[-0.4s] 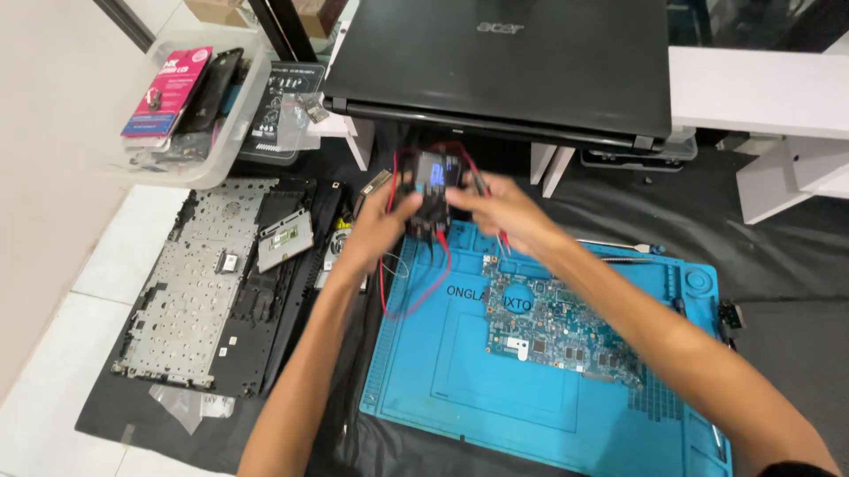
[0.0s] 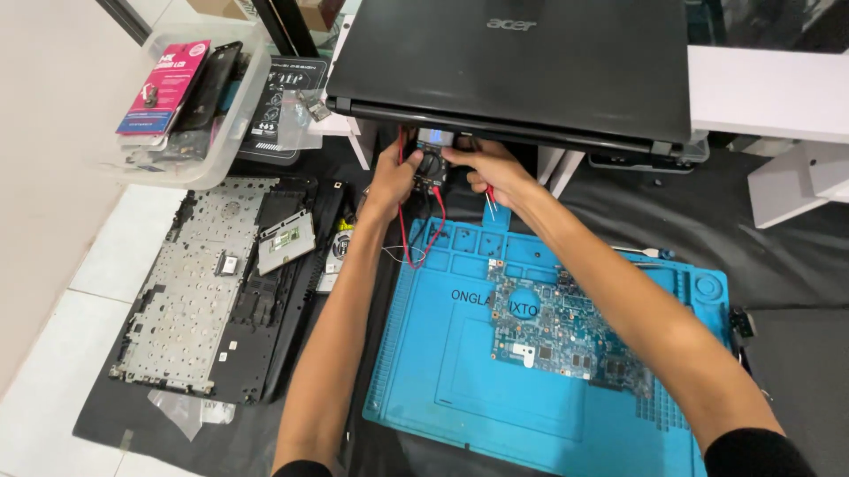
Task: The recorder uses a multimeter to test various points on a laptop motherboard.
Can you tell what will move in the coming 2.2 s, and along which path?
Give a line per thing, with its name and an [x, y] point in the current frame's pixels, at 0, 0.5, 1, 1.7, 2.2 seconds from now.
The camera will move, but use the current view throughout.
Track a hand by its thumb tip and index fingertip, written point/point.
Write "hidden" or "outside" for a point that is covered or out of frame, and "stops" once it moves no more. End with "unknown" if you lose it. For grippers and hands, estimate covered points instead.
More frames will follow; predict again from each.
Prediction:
red and black test probes: [490, 195] [518, 195] [514, 195] [507, 193] [507, 193]
left hand: [420, 152]/[420, 136] [419, 176]/[383, 154] [419, 181]/[410, 168] stops
right hand: [441, 151]/[452, 146] [485, 159]/[495, 155] [429, 184]/[445, 167] [429, 177]/[439, 166] [437, 178]/[436, 168]

